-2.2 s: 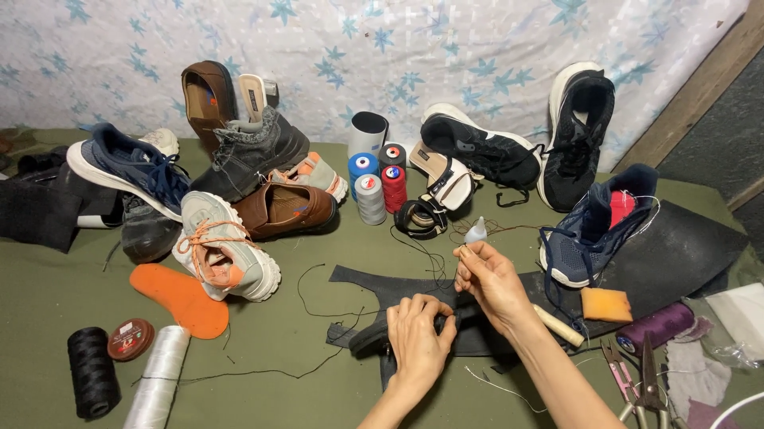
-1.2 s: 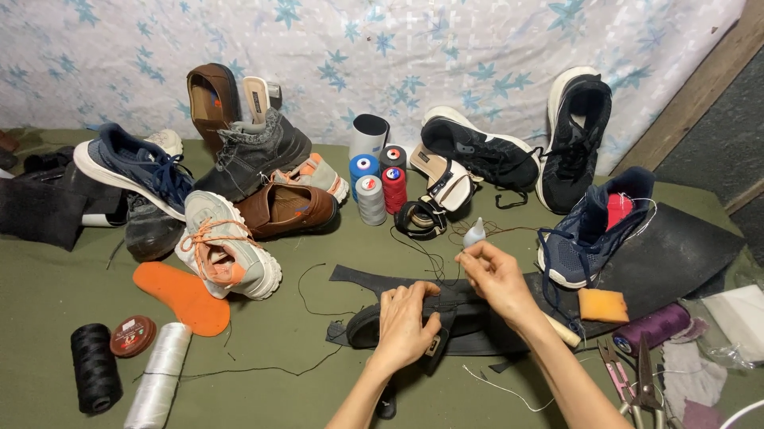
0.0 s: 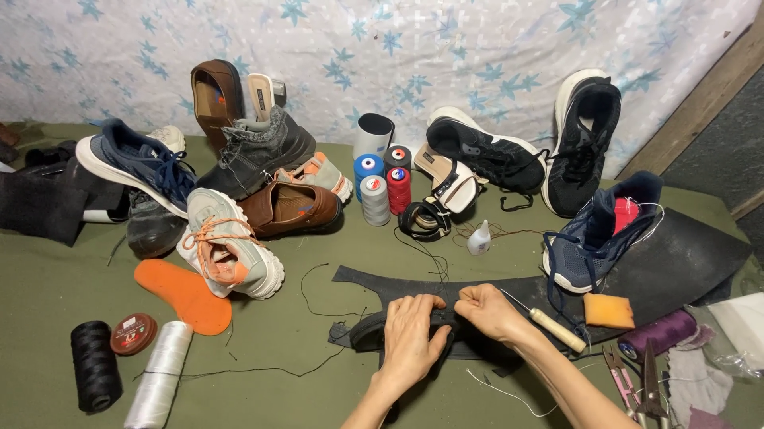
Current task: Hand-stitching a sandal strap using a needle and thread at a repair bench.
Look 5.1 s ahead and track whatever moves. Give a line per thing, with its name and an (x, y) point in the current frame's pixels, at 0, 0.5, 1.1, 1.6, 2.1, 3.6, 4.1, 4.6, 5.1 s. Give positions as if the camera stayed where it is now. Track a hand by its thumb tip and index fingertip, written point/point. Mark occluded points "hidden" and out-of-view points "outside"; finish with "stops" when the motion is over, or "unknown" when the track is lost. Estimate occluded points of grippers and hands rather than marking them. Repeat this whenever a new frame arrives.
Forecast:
black strap sandal: (427, 330) (425, 329) (427, 330) (426, 327) (434, 331) (414, 292) (415, 290) (416, 287) (411, 297)
needle with black thread: (454, 306) (461, 301) (481, 278) (505, 239) (466, 308) (440, 271) (437, 267) (431, 264) (417, 284)
left hand: (447, 327)/(440, 308) (447, 329)/(437, 308) (447, 331)/(444, 304) (453, 318)/(453, 316) (443, 301)/(445, 306) (416, 287)/(410, 274) (416, 269)/(414, 271) (416, 267)/(413, 268) (403, 282)/(404, 286)
right hand: (463, 310)/(481, 305) (462, 298)/(487, 304) (484, 275)/(506, 286) (509, 235)/(533, 255) (471, 312)/(474, 322) (442, 267)/(443, 270) (438, 263)/(437, 266) (434, 263)/(433, 265) (419, 280)/(418, 288)

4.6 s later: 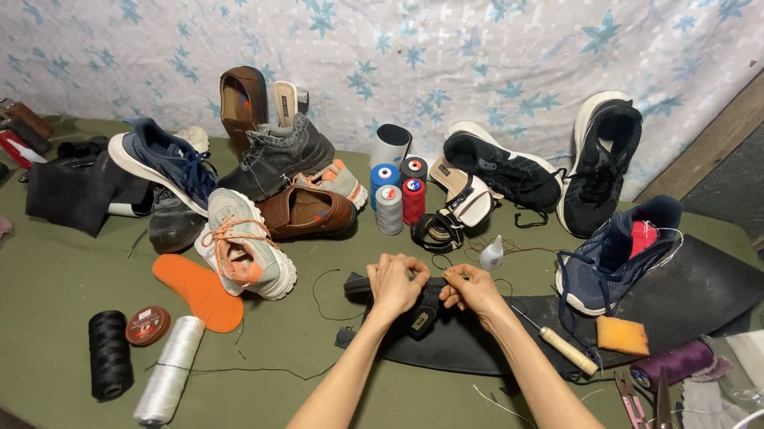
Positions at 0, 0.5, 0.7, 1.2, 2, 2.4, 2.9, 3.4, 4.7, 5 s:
black strap sandal: (426, 297) (422, 306) (416, 310) (423, 315) (423, 317) (424, 316) (423, 316) (410, 315) (412, 309) (421, 312)
needle with black thread: (443, 275) (428, 294) (432, 323) (448, 303) (445, 306) (444, 305) (444, 305) (445, 305) (445, 274) (457, 274)
left hand: (428, 277)/(424, 278) (414, 291)/(415, 295) (396, 309)/(405, 307) (412, 305)/(415, 307) (406, 311)/(405, 314) (411, 311)/(404, 312) (408, 306)/(408, 303) (311, 236)/(301, 236) (377, 316)/(390, 291) (393, 311)/(403, 288)
right hand: (446, 274)/(445, 276) (430, 290)/(429, 298) (434, 322)/(431, 329) (453, 303)/(449, 313) (448, 308)/(445, 314) (450, 308)/(445, 313) (449, 309)/(444, 313) (449, 308)/(446, 315) (450, 275)/(441, 277) (464, 274)/(460, 273)

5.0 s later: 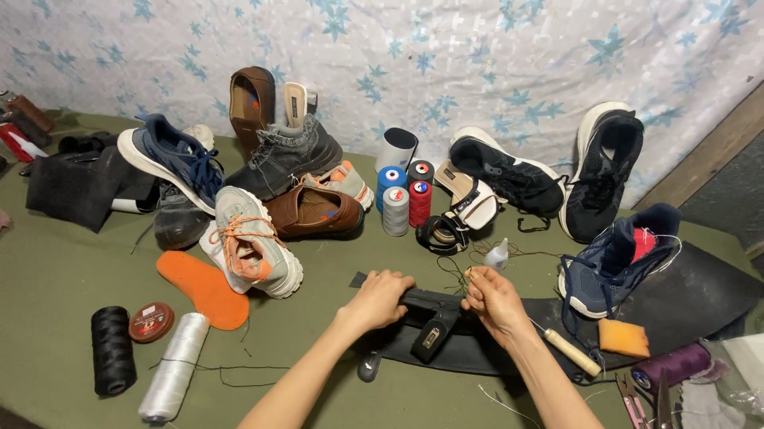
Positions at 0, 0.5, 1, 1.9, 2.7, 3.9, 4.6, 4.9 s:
needle with black thread: (466, 274) (459, 271) (455, 274) (460, 288) (473, 250) (623, 225) (453, 280) (449, 281)
left hand: (403, 309)/(412, 287) (426, 304)/(444, 295) (450, 322)/(451, 303) (449, 317)/(451, 299) (454, 327)/(451, 300) (454, 299)/(448, 301) (450, 281)/(447, 284) (447, 274)/(444, 278)
right hand: (473, 274)/(468, 273) (465, 271)/(459, 271) (458, 273)/(453, 279) (465, 287)/(463, 292) (478, 248)/(475, 250) (651, 207)/(646, 204) (461, 314)/(458, 289) (457, 307)/(453, 290)

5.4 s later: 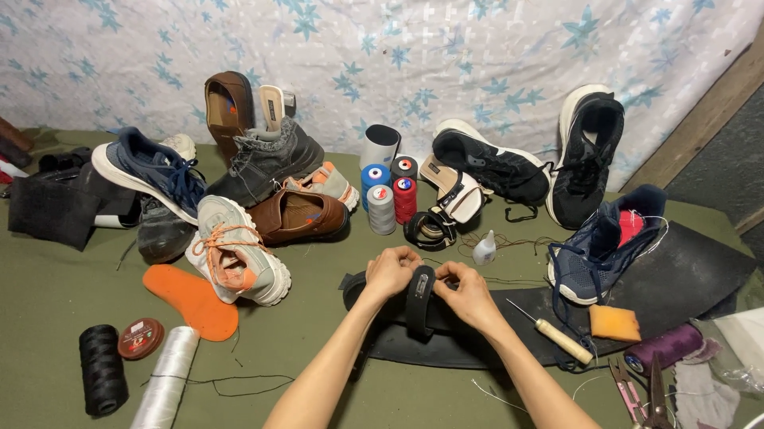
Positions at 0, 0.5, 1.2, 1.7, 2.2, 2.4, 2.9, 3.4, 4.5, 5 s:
black strap sandal: (418, 304) (416, 302) (415, 287) (416, 311) (417, 311) (416, 311) (418, 312) (420, 318) (419, 312) (414, 332)
needle with black thread: (425, 262) (421, 254) (414, 250) (418, 271) (429, 267) (429, 264) (453, 248) (456, 251) (443, 280) (445, 302)
left hand: (419, 263)/(421, 265) (416, 257)/(417, 263) (411, 247)/(414, 250) (415, 274)/(416, 275) (428, 270)/(427, 269) (428, 265)/(426, 266) (453, 249)/(453, 252) (455, 245)/(456, 250) (423, 285)/(422, 274) (428, 363)/(422, 344)
right hand: (432, 285)/(434, 279) (434, 315)/(434, 304) (404, 315)/(405, 299) (403, 332)/(408, 318) (390, 316)/(405, 304) (389, 314)/(403, 302) (397, 314)/(406, 296) (438, 316)/(443, 303) (446, 278)/(444, 280) (445, 290)/(447, 300)

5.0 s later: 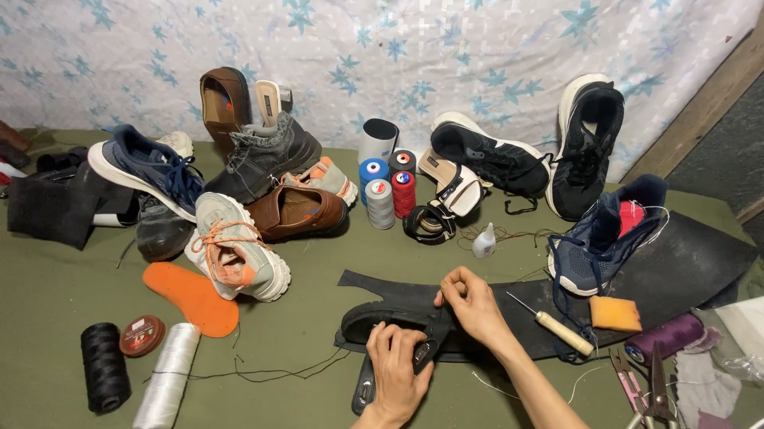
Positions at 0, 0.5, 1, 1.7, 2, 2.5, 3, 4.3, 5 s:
needle with black thread: (444, 297) (447, 311) (447, 316) (469, 290) (470, 288) (506, 278) (423, 317) (427, 309) (421, 309)
left hand: (428, 358)/(421, 339) (427, 353)/(428, 367) (434, 347)/(437, 368) (441, 349)/(443, 362) (441, 350)/(444, 359) (441, 346)/(442, 356) (439, 345)/(440, 358) (441, 338)/(443, 351) (412, 316)/(418, 315)
right hand: (444, 284)/(445, 294) (446, 296)/(448, 307) (445, 305)/(446, 316) (470, 286)/(472, 293) (470, 287)/(472, 296) (497, 289)/(508, 260) (422, 326)/(426, 320) (429, 299)/(431, 308) (424, 300)/(426, 307)

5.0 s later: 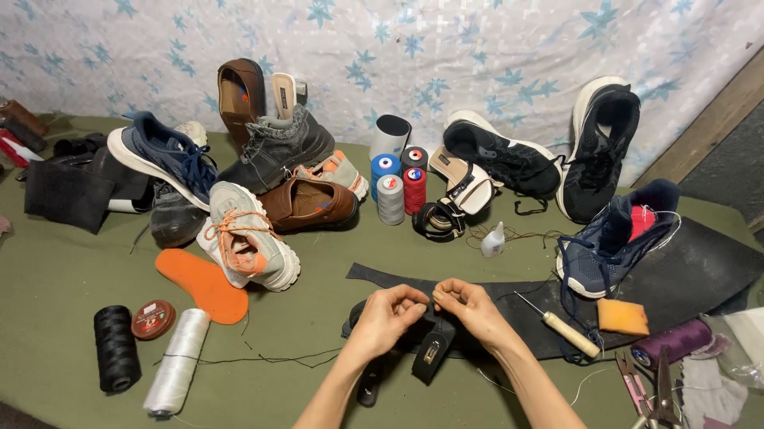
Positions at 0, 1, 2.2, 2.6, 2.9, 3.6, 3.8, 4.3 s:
needle with black thread: (431, 300) (421, 304) (437, 262) (503, 244) (413, 189) (384, 245) stops
left hand: (422, 307)/(428, 307) (420, 298)/(419, 304) (441, 258)/(415, 266) (507, 246)/(487, 253) (415, 184)/(399, 191) (426, 320)/(441, 302) (428, 315)/(442, 301) (445, 316)/(441, 312)
right hand: (434, 293)/(435, 300) (461, 315)/(459, 313) (458, 316)/(451, 305) (450, 310)/(437, 314) (453, 311)/(441, 309) (465, 312)/(463, 303) (469, 307)/(474, 310) (471, 307)/(478, 308)

